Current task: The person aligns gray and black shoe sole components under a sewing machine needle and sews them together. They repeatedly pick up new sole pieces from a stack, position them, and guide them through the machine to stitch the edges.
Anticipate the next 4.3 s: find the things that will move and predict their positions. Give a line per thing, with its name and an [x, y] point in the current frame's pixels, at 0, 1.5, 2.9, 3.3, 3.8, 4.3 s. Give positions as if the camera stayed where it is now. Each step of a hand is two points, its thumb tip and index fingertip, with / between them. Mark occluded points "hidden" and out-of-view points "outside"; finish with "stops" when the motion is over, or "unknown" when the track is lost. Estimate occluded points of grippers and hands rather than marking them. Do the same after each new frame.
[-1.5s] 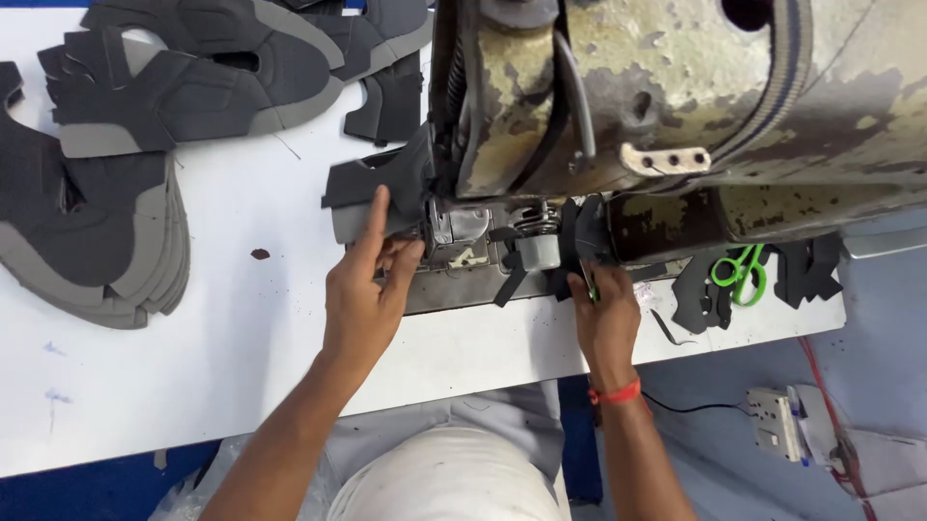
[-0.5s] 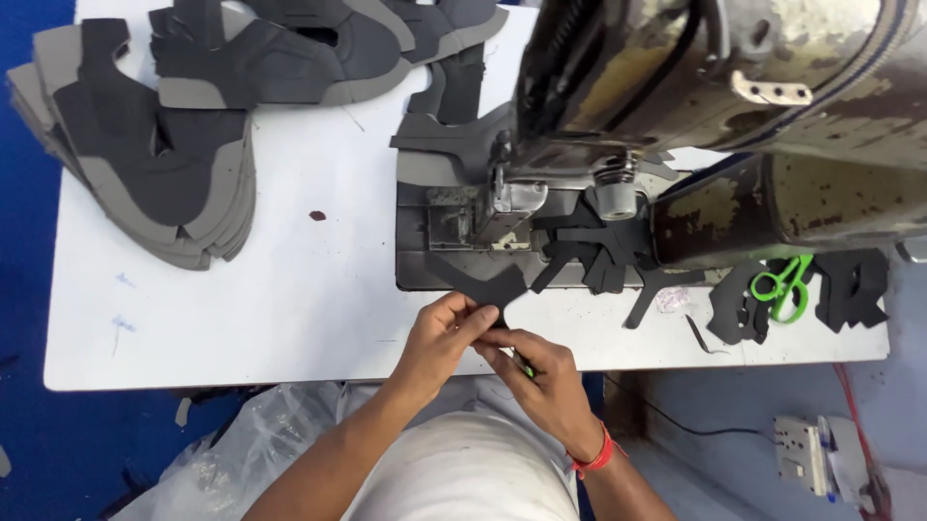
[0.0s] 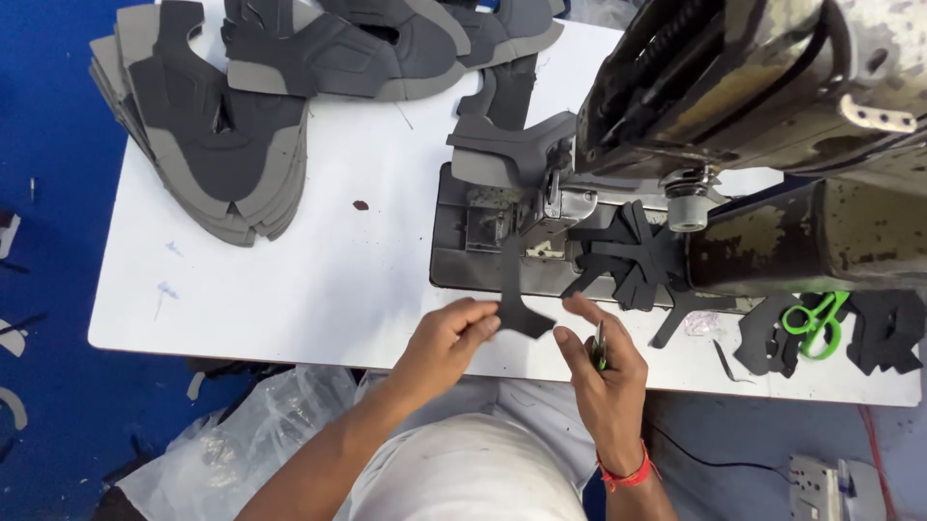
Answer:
green-handled thread snips: [600, 349] [607, 358] [600, 334] [601, 337] [601, 324] [605, 331]
black Y-shaped overlay piece: [517, 311] [534, 384] [531, 356] stops
gray and black shoe upper: [355, 46] [355, 46] [337, 81] outside [376, 313] [370, 310]
left hand: [491, 318]/[493, 306] [283, 228]/[218, 164] [310, 162]/[265, 101] [286, 40]/[268, 0] [305, 343]/[336, 316] [381, 347]/[362, 316]
right hand: [559, 330]/[572, 298] [564, 357]/[565, 346] [565, 332]/[565, 326] [567, 333]/[565, 328] [566, 324]/[566, 320] [572, 324]/[572, 319]

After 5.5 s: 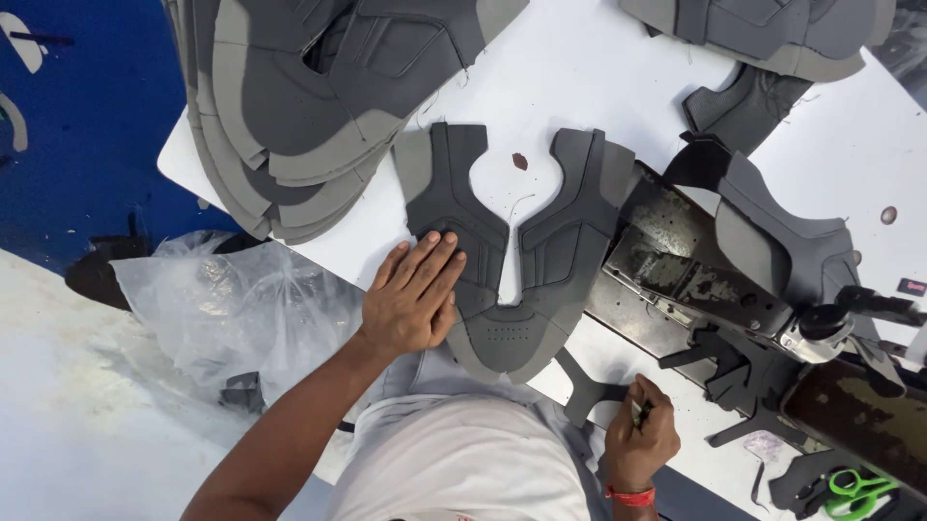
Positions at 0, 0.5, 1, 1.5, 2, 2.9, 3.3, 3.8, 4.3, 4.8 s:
green-handled thread snips: [642, 412] [638, 410] [637, 404] [638, 404] [639, 403] [635, 395] [635, 394] [642, 396] [659, 417] [600, 400]
black Y-shaped overlay piece: [585, 392] [583, 389] [583, 385] [583, 385] [583, 385] [583, 378] [584, 376] [589, 379] [585, 375] [525, 364]
gray and black shoe upper: [510, 268] [511, 273] [514, 275] [514, 278] [516, 282] [575, 283] [865, 37] hidden hidden hidden
gray and black shoe upper: [322, 61] [322, 61] [322, 61] [322, 61] [322, 61] [322, 61] [322, 61] [323, 34] [328, 44] [333, 53]
left hand: [447, 287]/[459, 255] [444, 288]/[460, 255] [444, 288]/[458, 254] [444, 287]/[459, 254] [461, 292]/[435, 245] [484, 294]/[473, 286] outside [299, 68]/[220, 26] [298, 60]/outside [259, 44]/outside
right hand: [634, 384]/[643, 379] [632, 390]/[641, 377] [631, 379]/[639, 379] [633, 381]/[641, 377] [633, 379]/[643, 376] [630, 377]/[641, 368] [631, 383]/[642, 369] [635, 385]/[649, 371] [642, 396]/[636, 387] [581, 387]/[568, 372]

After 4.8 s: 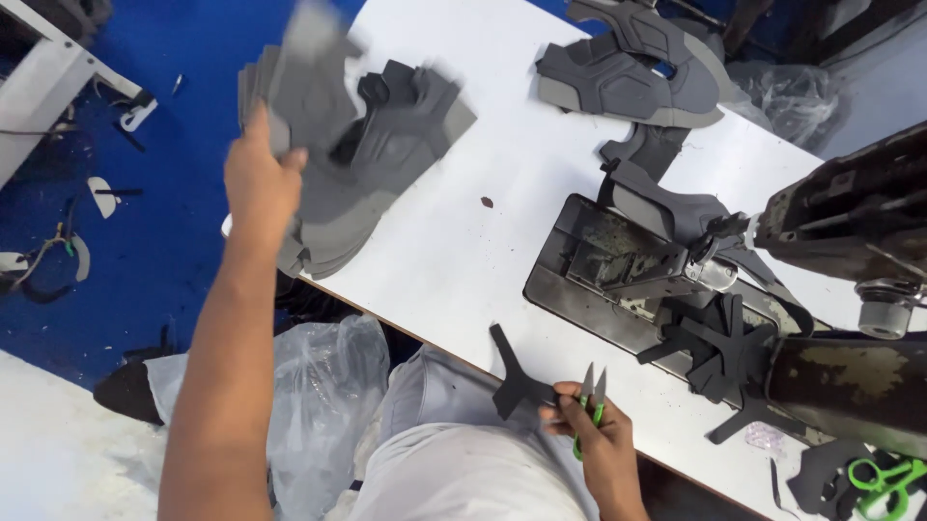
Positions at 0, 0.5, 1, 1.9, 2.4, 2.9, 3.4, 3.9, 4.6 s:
green-handled thread snips: [589, 410] [585, 426] [575, 417] [736, 490] [743, 480] outside [707, 439] [696, 433] [671, 410]
black Y-shaped overlay piece: [517, 385] [513, 402] hidden hidden [755, 436] [764, 462] [645, 349] [637, 328] [606, 307]
gray and black shoe upper: [348, 145] [342, 140] [491, 307] [694, 410] [723, 408] [698, 394] [687, 389] [687, 389] [674, 390]
left hand: [304, 156]/[259, 108] [330, 147]/[255, 97] [422, 275]/[405, 231] [642, 348]/[639, 316] [631, 346]/[630, 314] [621, 350]/[619, 311] [626, 377]/[627, 308] [620, 346]/[611, 328] [596, 321]/[591, 312]
right hand: [569, 398]/[557, 389] [563, 427]/[551, 413] [556, 425]/[550, 418] [722, 453]/[724, 468] [742, 462]/[718, 464] outside [672, 404]/[670, 388] [675, 400]/[670, 384] [645, 394]/[635, 369]

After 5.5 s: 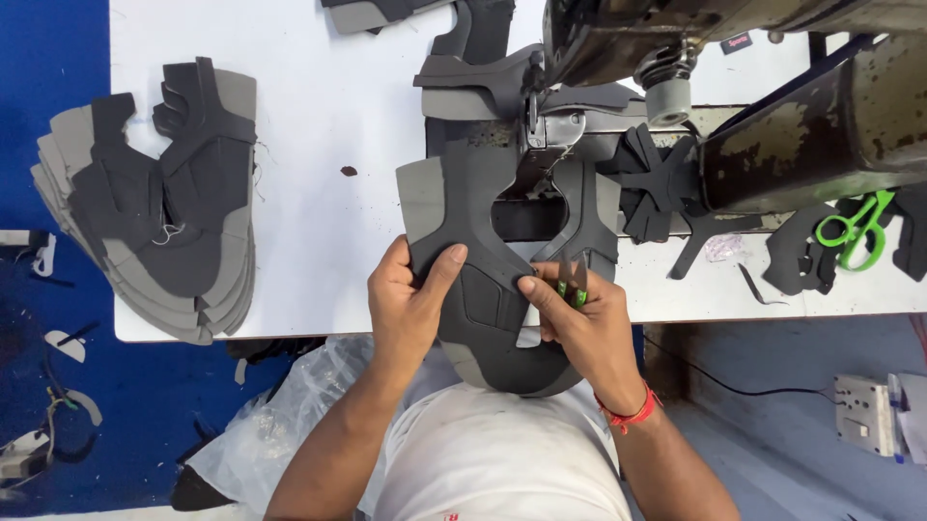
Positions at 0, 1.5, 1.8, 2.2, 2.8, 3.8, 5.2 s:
green-handled thread snips: [572, 285] [667, 311] [688, 318] [677, 319] [677, 315] [574, 279] [635, 320]
black Y-shaped overlay piece: [466, 232] [444, 233] [464, 238] [459, 239] [463, 241] [468, 251] [540, 275]
gray and black shoe upper: [514, 289] [539, 291] [554, 298] [550, 301] [547, 301] [526, 300] [569, 289]
left hand: [458, 249]/[451, 250] [461, 256]/[447, 236] [477, 263]/[465, 245] [477, 268]/[464, 243] [477, 269]/[467, 247] [481, 276]/[469, 257] [529, 242]/[512, 226]
right hand: [525, 282]/[522, 278] [615, 303]/[627, 271] [632, 310]/[647, 275] [622, 311]/[637, 271] [630, 308]/[639, 280] [527, 290]/[525, 274] [583, 315]/[587, 304]

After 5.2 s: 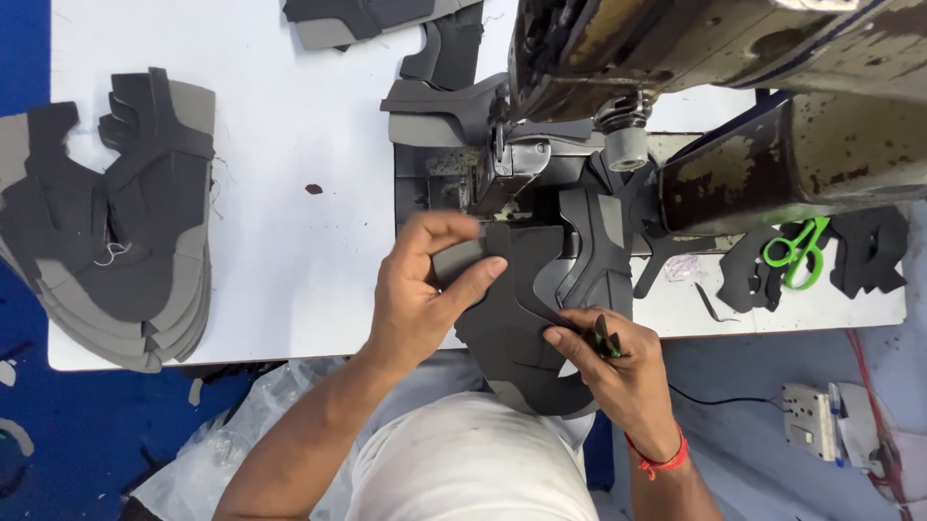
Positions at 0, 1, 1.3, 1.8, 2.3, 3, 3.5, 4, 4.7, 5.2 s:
green-handled thread snips: [603, 340] [591, 291] [591, 286] [588, 251] [579, 212] [546, 207] [556, 214] [548, 220] [621, 249] [632, 399]
black Y-shaped overlay piece: [510, 297] [499, 228] [500, 224] [493, 186] [489, 166] [485, 157] [479, 160] [483, 149] [448, 74] [421, 91]
gray and black shoe upper: [539, 311] [520, 263] [521, 257] [515, 243] [501, 222] [451, 225] [444, 234] [442, 221] [466, 194] [501, 195]
left hand: [499, 267]/[482, 251] [491, 170]/[484, 161] [498, 188]/[479, 153] [483, 184]/[451, 129] [463, 156]/[436, 99] [456, 148]/[447, 121] [484, 174]/[454, 136] [484, 175]/[463, 123] [454, 155]/[434, 103] [458, 158]/[425, 131]
right hand: [552, 335]/[556, 324] [539, 287]/[543, 280] [538, 283]/[541, 277] [532, 248]/[534, 248] [524, 215]/[530, 217] [496, 201]/[503, 227] [510, 208]/[503, 225] [508, 207]/[495, 216] [590, 214]/[578, 227] [570, 385]/[579, 390]

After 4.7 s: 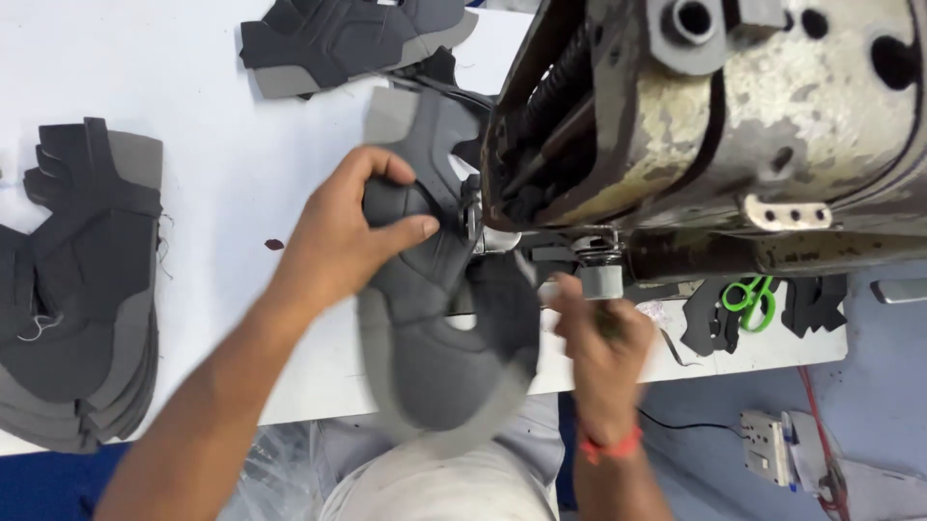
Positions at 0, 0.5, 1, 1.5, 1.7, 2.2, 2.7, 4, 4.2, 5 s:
green-handled thread snips: [605, 323] [624, 489] [508, 473] [559, 456] [557, 435] [550, 399] hidden [572, 283] [570, 278] hidden
black Y-shaped overlay piece: [427, 156] [397, 170] [398, 162] [390, 276] [390, 276] [390, 276] hidden [479, 283] [475, 276] [472, 248]
gray and black shoe upper: [449, 282] [485, 278] [475, 276] [503, 269] [503, 269] [503, 269] [472, 281] [476, 234] [475, 229] [463, 210]
gray and black shoe upper: [456, 94] [456, 94] [456, 94] [456, 94] [456, 94] [33, 258] [1, 242] [306, 52] stops
left hand: [434, 231]/[411, 179] [437, 233]/[401, 203] [427, 228]/[398, 190] [319, 373]/[313, 359] [266, 173]/[304, 165] [216, 215]/[80, 190] [242, 267]/[51, 236] [473, 324]/[449, 254] [470, 313]/[449, 243] [465, 238]/[454, 167]
right hand: [574, 286]/[561, 298] [561, 475]/[569, 475] [456, 484]/[473, 475] [533, 472]/[513, 447] [601, 437]/[513, 419] [526, 409]/[537, 374] [284, 331]/[336, 315] [526, 282]/[531, 244] [529, 271]/[535, 236] [555, 239]/[532, 219]

